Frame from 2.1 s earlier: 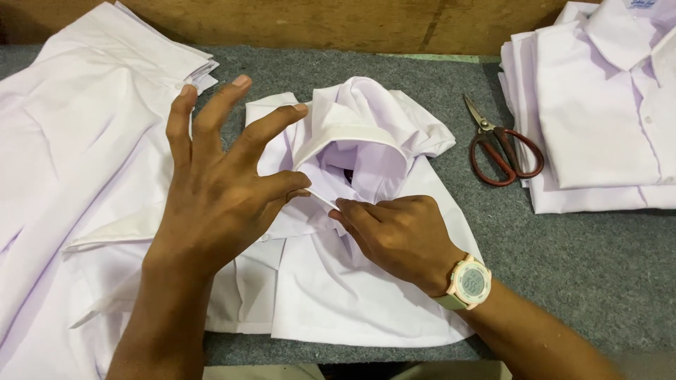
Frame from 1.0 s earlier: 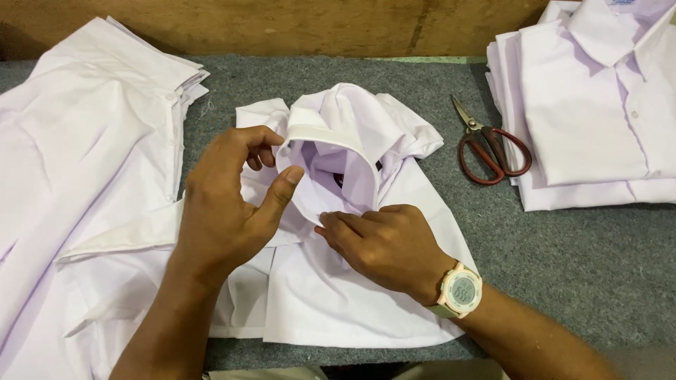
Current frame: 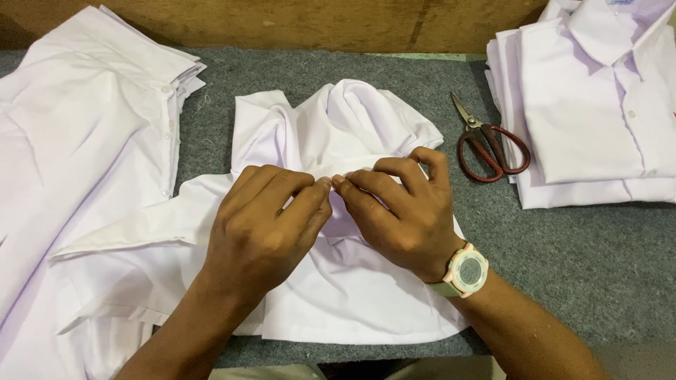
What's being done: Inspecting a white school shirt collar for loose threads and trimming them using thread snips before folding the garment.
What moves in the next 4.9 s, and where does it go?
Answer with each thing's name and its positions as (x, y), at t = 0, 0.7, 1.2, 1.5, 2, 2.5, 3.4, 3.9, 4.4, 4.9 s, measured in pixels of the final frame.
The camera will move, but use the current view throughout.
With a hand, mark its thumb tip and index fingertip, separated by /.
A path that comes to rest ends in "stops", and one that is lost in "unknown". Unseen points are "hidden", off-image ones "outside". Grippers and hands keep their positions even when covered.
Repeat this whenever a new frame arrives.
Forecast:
left hand: (324, 178)/(323, 193) (299, 167)/(307, 171) (316, 167)/(328, 175) (326, 170)/(336, 177) (320, 166)/(329, 175) (311, 170)/(327, 166) (285, 180)/(276, 122) (272, 160)/(275, 142) (282, 155)/(287, 125) (270, 154)/(279, 146)
right hand: (339, 181)/(344, 186) (357, 162)/(368, 161) (358, 171)/(369, 180) (364, 168)/(372, 174) (378, 157)/(384, 166) (401, 173)/(377, 147) (372, 178)/(376, 145) (377, 181)/(371, 160) (377, 191)/(363, 184) (373, 199)/(359, 197)

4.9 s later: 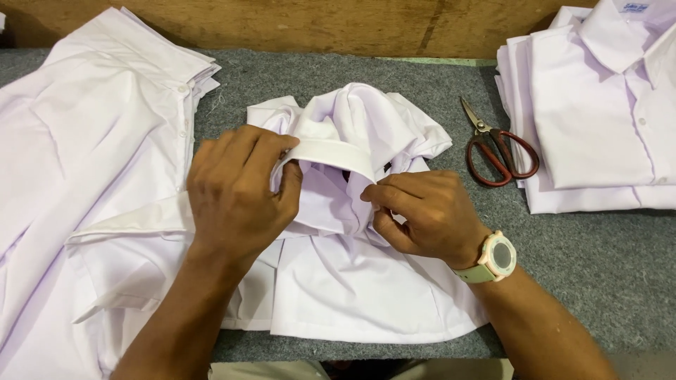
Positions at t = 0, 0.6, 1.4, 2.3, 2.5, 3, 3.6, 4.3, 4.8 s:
white collared school shirt: (338, 222) (336, 221) (338, 223) (354, 246) (360, 256) (364, 246) (354, 231) stops
left hand: (283, 154)/(291, 145) (300, 163)/(316, 149) (293, 162)/(323, 152) (376, 219)/(358, 209) (373, 223)/(348, 220) (363, 212)/(349, 203) (329, 194)/(340, 204) (335, 195)/(339, 204) (353, 209)/(348, 198)
right hand: (382, 200)/(368, 198) (379, 201)/(373, 201) (378, 207)/(371, 208) (378, 188)/(364, 183) (378, 188)/(362, 182) (371, 199)/(364, 185) (365, 205)/(367, 196) (361, 206)/(363, 194) (368, 200)/(372, 191)

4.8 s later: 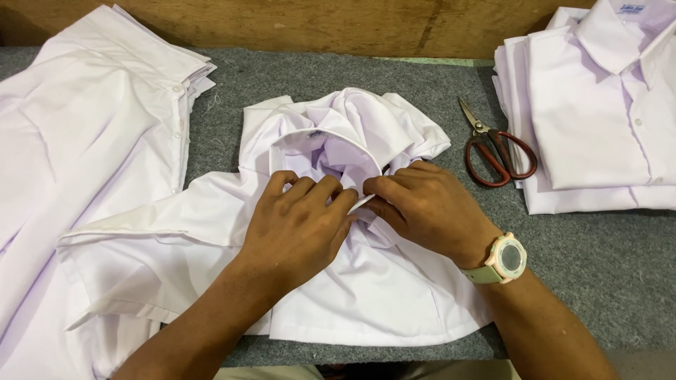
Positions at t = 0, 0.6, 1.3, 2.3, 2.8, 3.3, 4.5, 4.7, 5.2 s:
white collared school shirt: (355, 232) (355, 232) (358, 233) (358, 232) (353, 234) (338, 228) (339, 228) stops
left hand: (352, 210)/(347, 199) (349, 205)/(348, 199) (349, 204)/(349, 206) (351, 204)/(336, 201) (349, 221)/(335, 223) (308, 165)/(312, 153) (318, 170)/(309, 108) (341, 209)/(350, 173) (341, 214)/(348, 198)
right hand: (366, 201)/(371, 191) (366, 204)/(368, 188) (379, 182)/(381, 140) (360, 202)/(353, 185) (387, 183)/(388, 178) (372, 196)/(391, 194) (360, 220)/(377, 196) (376, 194)/(388, 169) (364, 210)/(356, 193)

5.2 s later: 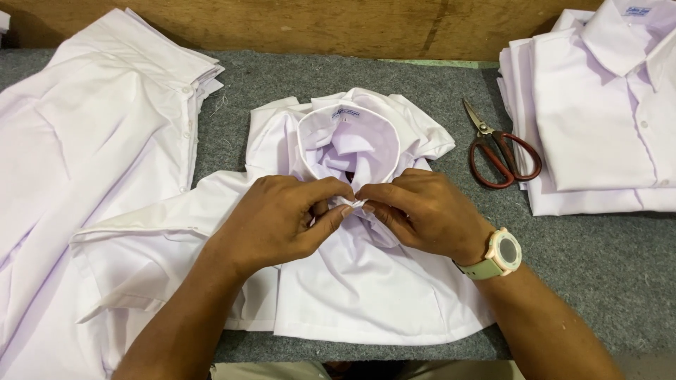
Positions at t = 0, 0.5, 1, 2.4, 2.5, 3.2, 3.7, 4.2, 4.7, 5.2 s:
left hand: (345, 214)/(353, 198) (345, 214)/(345, 198) (345, 215)/(327, 212) (336, 207)/(341, 203) (336, 202)/(339, 205) (343, 198)/(338, 206) (331, 198)/(337, 208) (323, 189)/(328, 202) (327, 188)/(335, 205) (309, 184)/(323, 186)
right hand: (367, 210)/(360, 193) (367, 208)/(363, 197) (360, 210)/(369, 203) (355, 218)/(357, 203) (355, 218)/(360, 205) (356, 216)/(371, 206) stops

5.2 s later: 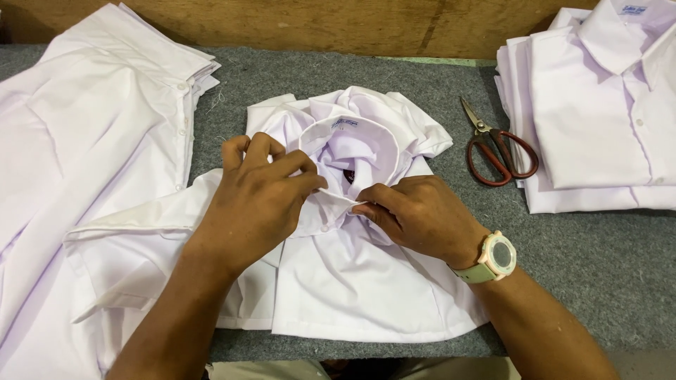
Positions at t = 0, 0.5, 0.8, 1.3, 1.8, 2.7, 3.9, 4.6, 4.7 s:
white collared school shirt: (338, 224) (336, 225) (336, 225) (335, 226) (335, 226) (334, 226) (350, 233) (348, 226) (345, 226)
left hand: (307, 183)/(321, 184) (318, 159)/(302, 117) (292, 171)/(305, 133) (302, 183)/(307, 138) (302, 172)/(309, 138) (288, 167)/(302, 145) (347, 214)/(348, 193) (339, 191)/(332, 192) (334, 179)/(328, 182)
right hand: (358, 210)/(374, 203) (353, 216)/(369, 209) (350, 223)/(359, 209) (354, 210)/(355, 207) (352, 211)/(356, 210) (352, 211)/(356, 211) (364, 201)/(358, 189) (371, 195)/(358, 175) (370, 195)/(360, 173)

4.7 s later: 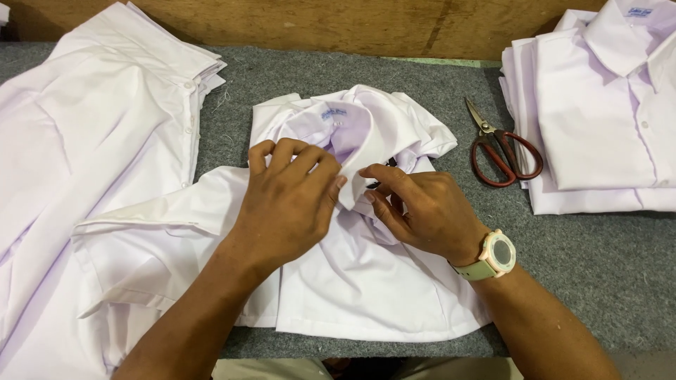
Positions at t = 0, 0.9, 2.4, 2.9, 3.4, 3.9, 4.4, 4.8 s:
left hand: (338, 177)/(333, 181) (334, 168)/(330, 194) (320, 167)/(306, 126) (321, 192)/(306, 160) (322, 170)/(307, 118) (344, 203)/(339, 144) (332, 182)/(325, 133) (335, 184)/(309, 199)
right hand: (374, 193)/(365, 171) (352, 208)/(359, 180) (379, 185)/(378, 178) (381, 183)/(377, 173) (370, 195)/(368, 189) (350, 202)/(368, 190) (377, 180)/(373, 185) (374, 181)/(377, 179)

